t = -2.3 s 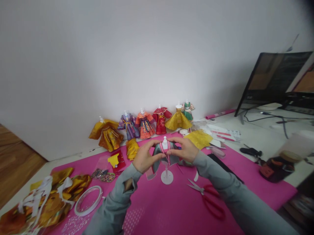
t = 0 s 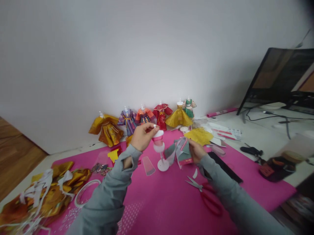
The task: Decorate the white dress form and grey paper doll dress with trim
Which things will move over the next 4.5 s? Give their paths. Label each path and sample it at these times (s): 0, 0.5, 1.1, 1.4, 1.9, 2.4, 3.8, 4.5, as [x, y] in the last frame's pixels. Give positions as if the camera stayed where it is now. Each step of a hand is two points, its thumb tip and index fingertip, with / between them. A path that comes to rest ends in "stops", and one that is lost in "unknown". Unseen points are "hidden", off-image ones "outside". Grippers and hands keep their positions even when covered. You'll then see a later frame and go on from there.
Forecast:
grey paper doll dress with pink trim: [181, 152] [190, 160] [208, 174] [197, 183] [181, 201] [161, 227] [163, 198] [159, 200]
white dress form: [160, 148] [159, 130] stops
left hand: [159, 127]/[159, 129] [161, 113]/[159, 111] [161, 114]/[159, 112] [159, 121]/[157, 119] [168, 220]/[169, 223] [140, 200]/[139, 200] outside/[152, 218] [133, 230]/outside

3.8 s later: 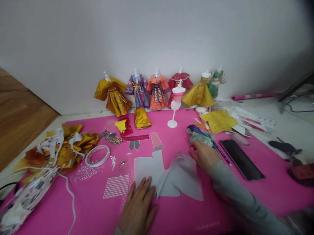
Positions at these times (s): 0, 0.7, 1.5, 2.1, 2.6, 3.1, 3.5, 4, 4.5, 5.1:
grey paper doll dress with pink trim: [169, 175] [165, 177] [174, 228] [166, 194] [164, 188] [164, 191] [163, 190] [161, 185] stops
clear sheet of pearl stickers: [118, 178] [118, 178] [118, 178] [118, 178] [118, 178] [118, 178] [113, 181] [112, 181] [110, 172] [110, 171]
left hand: [152, 202]/[156, 189] [138, 197]/[142, 202] unknown
right hand: [191, 155]/[189, 155] [191, 191]/[189, 193] [209, 201]/[206, 204] [208, 205]/[206, 207] [208, 208]/[198, 203] [190, 209]/[184, 190] [181, 212]/[169, 200] [149, 176]/[143, 174] unknown

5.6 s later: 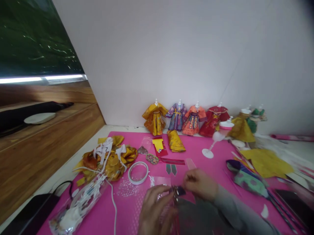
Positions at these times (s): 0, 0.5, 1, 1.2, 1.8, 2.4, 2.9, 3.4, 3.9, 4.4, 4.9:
small bag of rhinestones: [177, 193] outside outside outside outside outside outside [154, 215] [152, 206] [156, 211] [156, 212]
left hand: [170, 207]/[172, 195] outside/[189, 231] outside/[190, 234] outside outside outside outside [157, 222]/[154, 205] [158, 210]/[154, 197] [161, 218]/[159, 200] [162, 218]/[160, 201]
right hand: [180, 185]/[184, 189] outside outside outside outside outside outside [170, 206]/[166, 183] [168, 198]/[161, 187] [168, 206]/[160, 207] [163, 204]/[161, 204]

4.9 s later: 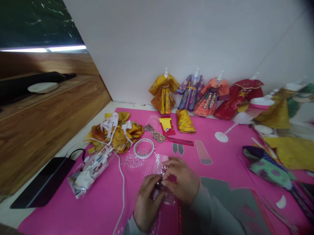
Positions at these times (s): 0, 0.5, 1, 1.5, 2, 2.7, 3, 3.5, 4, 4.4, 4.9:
clear sheet of pearl stickers: [165, 179] [165, 179] [165, 179] [165, 179] [165, 179] [166, 181] [166, 181] [166, 182] [165, 180] [166, 184] [177, 192]
small bag of rhinestones: [158, 185] [155, 179] [157, 181] [158, 186] [157, 181] [150, 185] [148, 184] [147, 183] [149, 184] [145, 184] [155, 186]
left hand: [165, 191]/[163, 177] [160, 185]/[157, 172] [163, 187]/[160, 172] [164, 189]/[163, 175] [162, 187]/[159, 173] [154, 189]/[151, 177] [152, 188]/[150, 177] [150, 189]/[149, 178] [152, 190]/[150, 178] [146, 189]/[145, 178] [155, 190]/[155, 180]
right hand: [166, 179]/[164, 179] [172, 185]/[161, 166] [172, 176]/[162, 176] [164, 181]/[161, 182] [172, 179]/[168, 164] [181, 178]/[175, 174] [182, 190]/[178, 178] [184, 192]/[179, 179] [173, 175]/[173, 171] [175, 177]/[175, 174] [186, 189]/[186, 180]

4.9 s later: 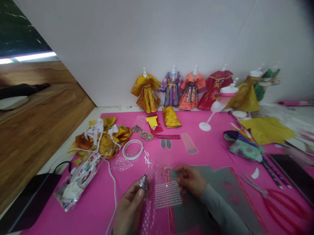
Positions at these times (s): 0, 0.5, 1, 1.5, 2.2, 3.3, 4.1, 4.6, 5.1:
clear sheet of pearl stickers: [166, 185] [168, 185] [172, 179] [171, 180] [201, 192] [199, 196] [198, 200] [192, 200] [189, 197]
small bag of rhinestones: [143, 184] [149, 184] [157, 184] [161, 186] [165, 189] [170, 192] [176, 193] stops
left hand: [143, 187]/[144, 178] [149, 187]/[149, 179] [155, 188]/[156, 178] [164, 193]/[161, 178] [173, 203]/[170, 183] [176, 204]/[176, 184] [185, 209]/[183, 185] [184, 209]/[182, 184] [183, 209]/[181, 184]
right hand: [174, 181]/[175, 173] [178, 179]/[174, 173] [175, 197]/[171, 173] [176, 191]/[173, 181] [223, 207]/[207, 189] [230, 203]/[210, 182] [234, 198]/[202, 188] [224, 197]/[192, 187] [219, 195]/[190, 186]

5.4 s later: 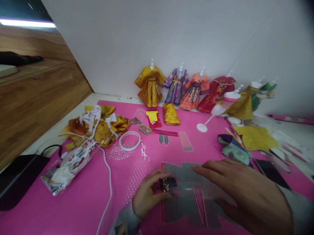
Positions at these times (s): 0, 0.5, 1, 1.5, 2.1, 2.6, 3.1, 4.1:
clear sheet of pearl stickers: [195, 190] [204, 180] [177, 150] [177, 153] [177, 153] [173, 155] [167, 154] hidden
small bag of rhinestones: [168, 184] [166, 181] [158, 182] [170, 175] [176, 182] [153, 151] [142, 139] [155, 149]
left hand: [175, 197]/[173, 176] [169, 193]/[168, 173] [156, 195]/[154, 174] [176, 186]/[168, 167] [175, 181]/[172, 187] [153, 150]/[153, 153] [143, 136]/[141, 137] [155, 142]/[152, 140]
right hand: [222, 189]/[194, 170] [229, 190]/[210, 162] [182, 162]/[179, 142] [175, 202]/[175, 189] [186, 185]/[185, 191] [179, 151]/[177, 147] [178, 148]/[180, 147] unknown

